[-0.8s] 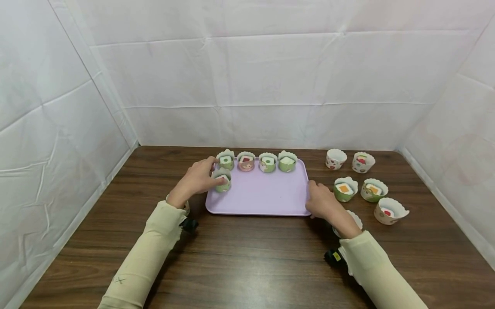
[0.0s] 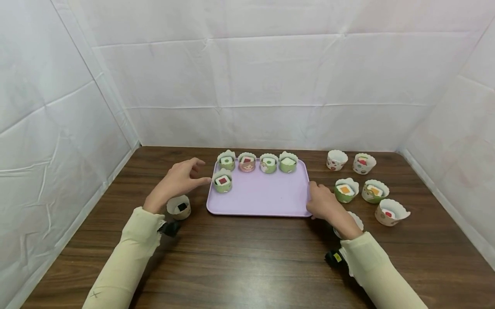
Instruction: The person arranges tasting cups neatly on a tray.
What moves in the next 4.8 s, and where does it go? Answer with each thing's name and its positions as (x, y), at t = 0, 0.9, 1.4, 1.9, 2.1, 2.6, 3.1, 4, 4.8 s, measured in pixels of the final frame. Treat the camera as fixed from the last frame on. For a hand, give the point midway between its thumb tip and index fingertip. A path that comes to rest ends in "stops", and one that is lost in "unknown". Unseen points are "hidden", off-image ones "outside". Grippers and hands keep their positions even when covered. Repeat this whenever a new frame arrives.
pale paper cup with rice ball and black seaweed: (179, 207) (179, 207) (178, 207) (178, 206) (178, 206) (178, 206) (178, 204) (179, 195) (188, 182)
left hand: (211, 170) (190, 186) (190, 203) (187, 205) (187, 205) (187, 205) (187, 202) (188, 193) (198, 177)

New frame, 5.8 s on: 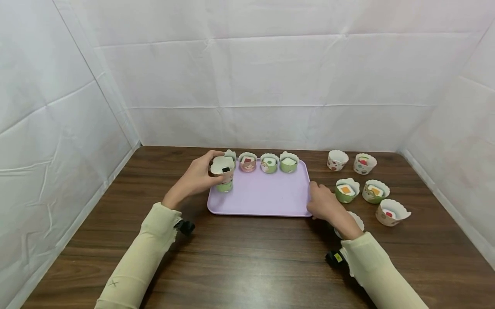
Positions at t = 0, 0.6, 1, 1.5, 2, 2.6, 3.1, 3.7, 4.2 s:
pale paper cup with rice ball and black seaweed: (223, 168) (242, 171) (246, 176) stops
left hand: (228, 165) (248, 169) (253, 172) (254, 174) (253, 174) (244, 168) (217, 174) (219, 184) (218, 186)

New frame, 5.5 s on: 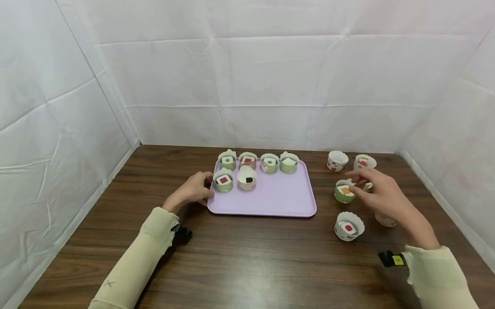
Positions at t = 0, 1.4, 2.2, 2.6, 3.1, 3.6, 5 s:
pinkish paper cup with red-topped sushi: (387, 218) (391, 214) (395, 213) (401, 211) (398, 206) (389, 200) (318, 173)
right hand: (346, 182) (386, 210) (390, 210) (394, 207) (390, 203) (381, 197) (312, 172)

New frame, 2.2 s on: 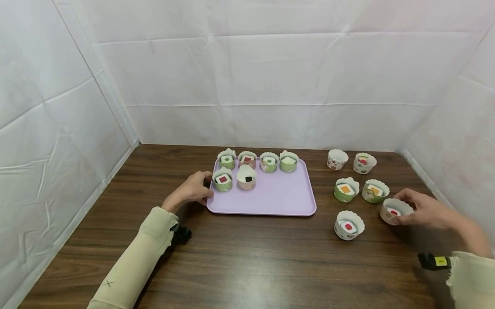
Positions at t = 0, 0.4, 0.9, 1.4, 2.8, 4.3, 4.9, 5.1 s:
pinkish paper cup with red-topped sushi: (395, 212) (402, 210) (398, 205) (389, 199) (317, 172) (273, 176) (270, 181) (270, 181)
right hand: (390, 209) (394, 206) (390, 202) (381, 196) (312, 171) (273, 173) stops

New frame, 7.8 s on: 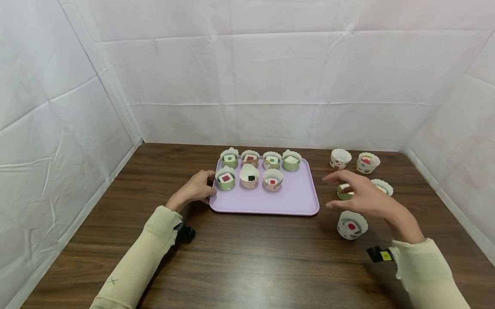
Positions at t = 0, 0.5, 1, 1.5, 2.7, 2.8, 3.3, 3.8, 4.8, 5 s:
white patterned paper cup with red-topped sushi: (352, 225) (352, 225) (352, 225) (351, 223) (351, 215) (351, 213) (349, 210) (344, 201) (318, 185) (313, 179)
right hand: (324, 191) (346, 214) (350, 220) (349, 221) (345, 211) (344, 210) (343, 206) (338, 198) (313, 183) (308, 177)

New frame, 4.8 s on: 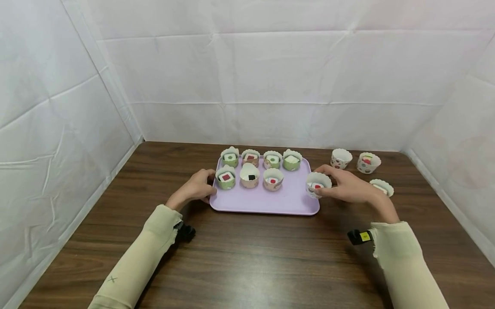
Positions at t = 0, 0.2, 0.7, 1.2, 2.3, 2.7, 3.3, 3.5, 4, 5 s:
white patterned paper cup with red-topped sushi: (319, 185) (313, 179) (303, 178) (298, 178) stops
right hand: (313, 182) (308, 177) (301, 173) (297, 172) (297, 174) (298, 173) (298, 173) (298, 172) (304, 168) (342, 160)

